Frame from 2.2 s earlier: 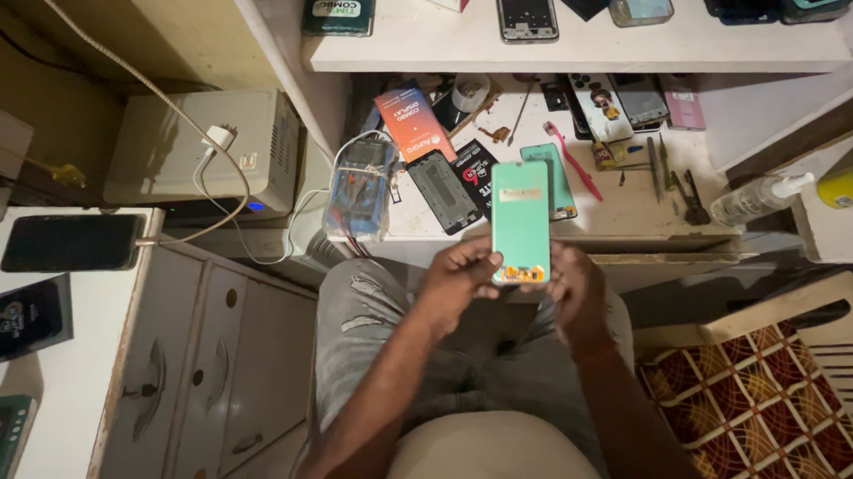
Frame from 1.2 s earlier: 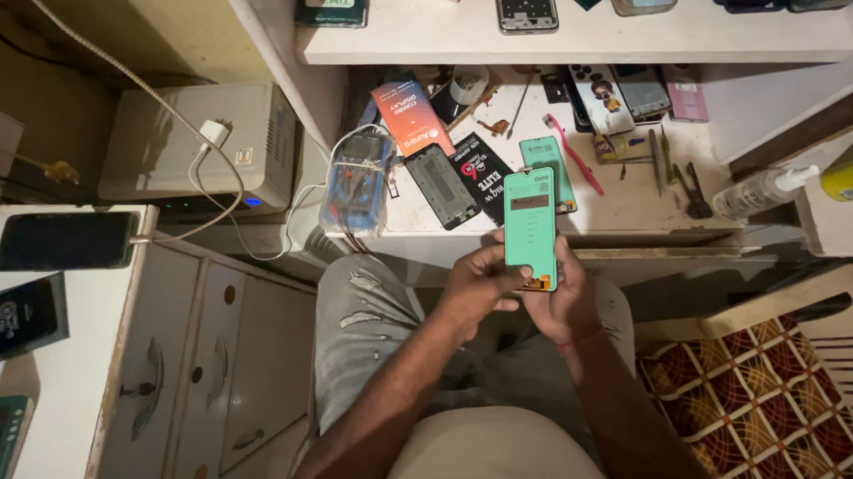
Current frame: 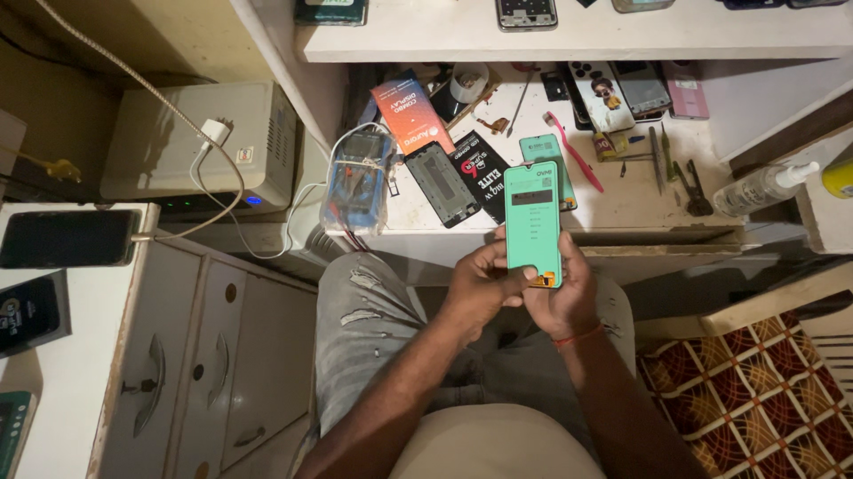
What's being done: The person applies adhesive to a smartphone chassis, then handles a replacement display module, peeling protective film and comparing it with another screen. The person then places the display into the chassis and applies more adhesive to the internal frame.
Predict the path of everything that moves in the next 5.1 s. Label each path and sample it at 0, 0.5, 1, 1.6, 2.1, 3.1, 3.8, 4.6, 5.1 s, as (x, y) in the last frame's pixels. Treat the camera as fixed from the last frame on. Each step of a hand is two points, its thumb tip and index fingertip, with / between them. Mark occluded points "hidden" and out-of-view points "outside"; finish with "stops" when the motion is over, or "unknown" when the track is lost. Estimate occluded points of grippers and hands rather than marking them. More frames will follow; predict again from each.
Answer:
replacement display module with green back and black printed front film: (532, 225) (527, 225) (541, 225) (530, 190) (528, 191) (534, 187) (530, 172) (574, 151) (520, 134)
black and grey smartphone chassis: (443, 184) (443, 184) (443, 184) (441, 182) (449, 186) (452, 187) (455, 184) (448, 174) (464, 175)
left hand: (532, 271)/(530, 252) (546, 275)/(527, 250) (514, 256)/(515, 256) (390, 153)/(413, 157) (385, 134)/(434, 154) (408, 149)/(447, 160) (422, 142)/(452, 147) (379, 155)/(433, 142) (391, 144)/(452, 136)
right hand: (569, 230)/(515, 222) (561, 232)/(514, 222) (573, 235)/(525, 220) (546, 194)/(516, 187) (542, 194)/(516, 188) (551, 189)/(528, 183) (545, 173)/(521, 172) (578, 165)/(561, 153) (529, 174)/(532, 121)

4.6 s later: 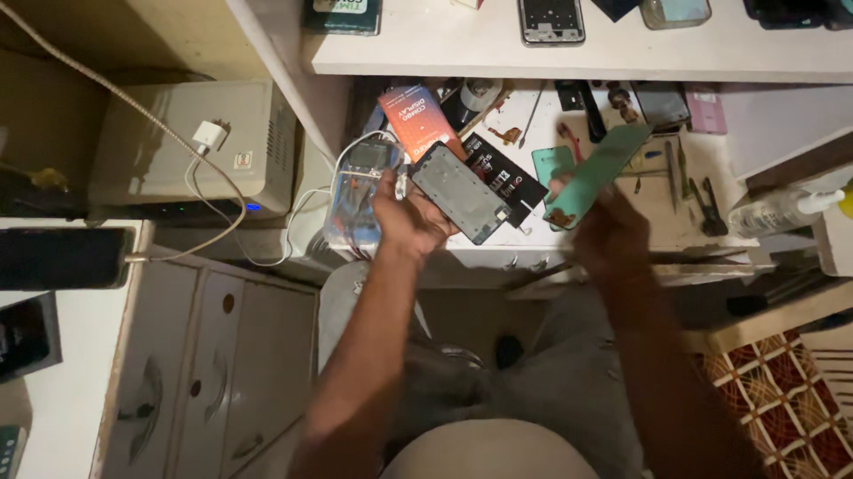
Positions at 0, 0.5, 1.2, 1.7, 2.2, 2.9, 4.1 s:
replacement display module with green back and black printed front film: (596, 176) (546, 165) (516, 159) (519, 156) (512, 159) (507, 169) (505, 179)
black and grey smartphone chassis: (461, 193) (484, 204) (489, 205) (501, 201) (501, 200) (497, 202) (494, 202)
left hand: (388, 170)/(444, 156) (406, 170)/(470, 160) (389, 159)/(495, 143) (398, 152)/(497, 140) (403, 157)/(500, 142) stops
right hand: (600, 190)/(582, 175) (555, 210)/(559, 150) (542, 215)/(551, 138) (544, 214)/(541, 135) (538, 219)/(542, 137) (531, 220)/(535, 142) (528, 218)/(527, 146)

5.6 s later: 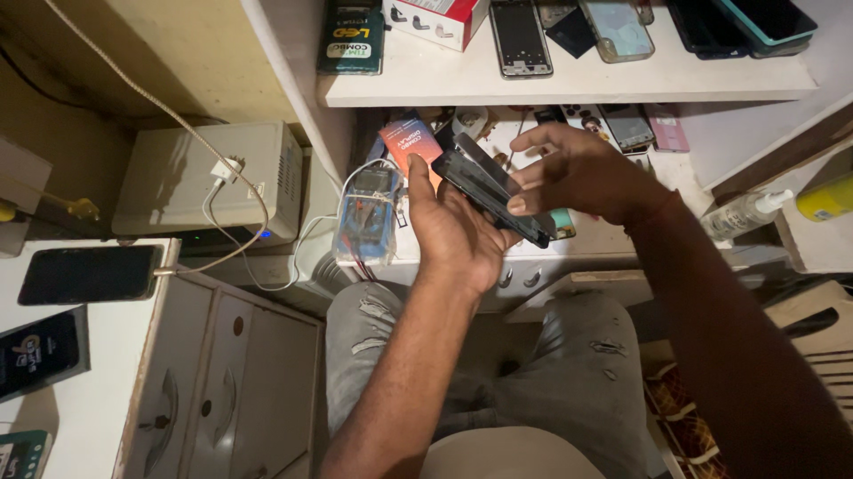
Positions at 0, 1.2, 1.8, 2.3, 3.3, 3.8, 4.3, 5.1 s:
replacement display module with green back and black printed front film: (494, 181) (488, 186) (483, 190) (484, 192) stops
left hand: (411, 158)/(488, 155) (405, 160)/(487, 155) (400, 163)/(481, 154) (400, 164)/(479, 155) (401, 164)/(480, 155) (398, 159)/(482, 147) (397, 159)/(485, 149) (458, 180)/(464, 170)
right hand: (523, 206)/(515, 152) (511, 211)/(504, 152) (498, 221)/(497, 157) (497, 223)/(497, 159) (497, 222)/(497, 159) (496, 221)/(497, 159) (493, 223)/(495, 162) (492, 234)/(498, 168)

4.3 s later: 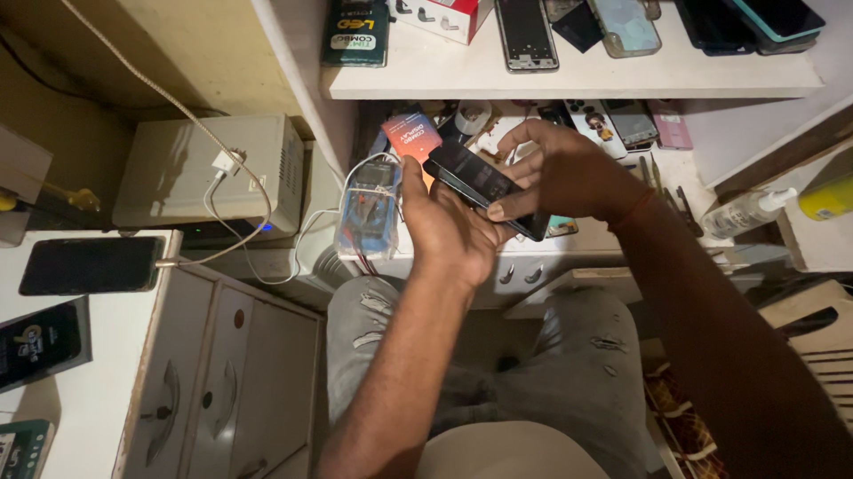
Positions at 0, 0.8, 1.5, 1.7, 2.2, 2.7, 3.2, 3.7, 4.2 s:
replacement display module with green back and black printed front film: (486, 188) (486, 192) (485, 188) (484, 187) (486, 184) (494, 196) (495, 196) (508, 198) (512, 204)
left hand: (403, 152)/(492, 143) (464, 174)/(469, 164) (468, 186)/(471, 163) (468, 181)/(472, 155) (466, 179)/(476, 149) (460, 187)/(468, 163) (453, 186)/(467, 161) (465, 185)/(481, 159) (470, 192)/(487, 162)
right hand: (499, 218)/(501, 156) (497, 229)/(504, 162) (498, 232)/(516, 158) (496, 226)/(513, 153) (494, 230)/(503, 198) (537, 178)/(536, 161) (577, 259)/(590, 232) (552, 251)/(563, 253) (552, 260)/(564, 266)

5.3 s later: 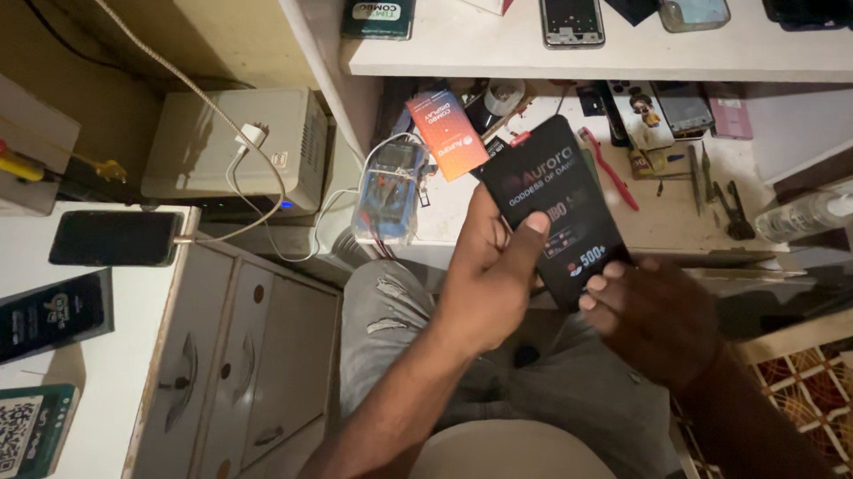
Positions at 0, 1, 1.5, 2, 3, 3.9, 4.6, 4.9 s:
replacement display module with green back and black printed front film: (556, 213) (590, 260) (543, 177) (541, 166) (551, 175) (570, 205) (570, 217) (575, 223)
black and grey smartphone chassis: hidden hidden hidden (541, 171) (550, 180) (570, 210) (569, 222) (574, 228)
left hand: (543, 217)/(541, 166) (570, 268)/(581, 204) (508, 167)/(512, 111) (505, 158)/(513, 102) (507, 173)/(515, 123) (544, 194)/(549, 170) (539, 202)/(549, 184) (540, 212)/(556, 198)
right hand: (592, 311)/(589, 306) (629, 173)/(629, 162) (743, 162)/(697, 188) (688, 266)/(669, 234) (611, 250)/(636, 247) (688, 290)/(680, 257) (609, 253)/(628, 257) (606, 265)/(619, 243)

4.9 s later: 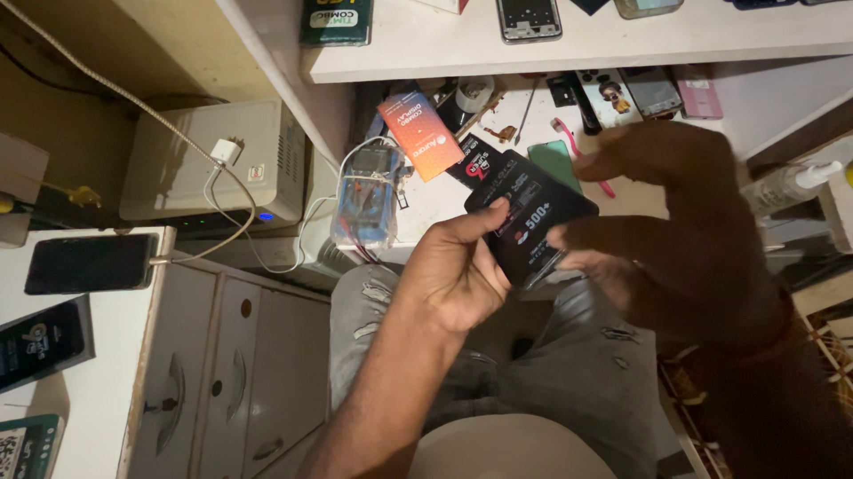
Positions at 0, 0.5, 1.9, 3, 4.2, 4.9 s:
replacement display module with green back and black printed front film: (530, 217) (531, 226) (499, 261) hidden hidden hidden
black and grey smartphone chassis: (530, 222) (531, 231) (499, 263) (525, 169) (480, 198) (480, 199)
left hand: (501, 208)/(517, 193) (506, 217)/(512, 199) (491, 253)/(498, 246) (481, 210)/(477, 185) (470, 204)/(448, 181) (471, 208)/(444, 183)
right hand: (557, 257)/(567, 235) (562, 254)/(564, 247) (540, 312)/(516, 291) (542, 191)/(557, 174) (523, 200)/(526, 204) (516, 199)/(521, 195)

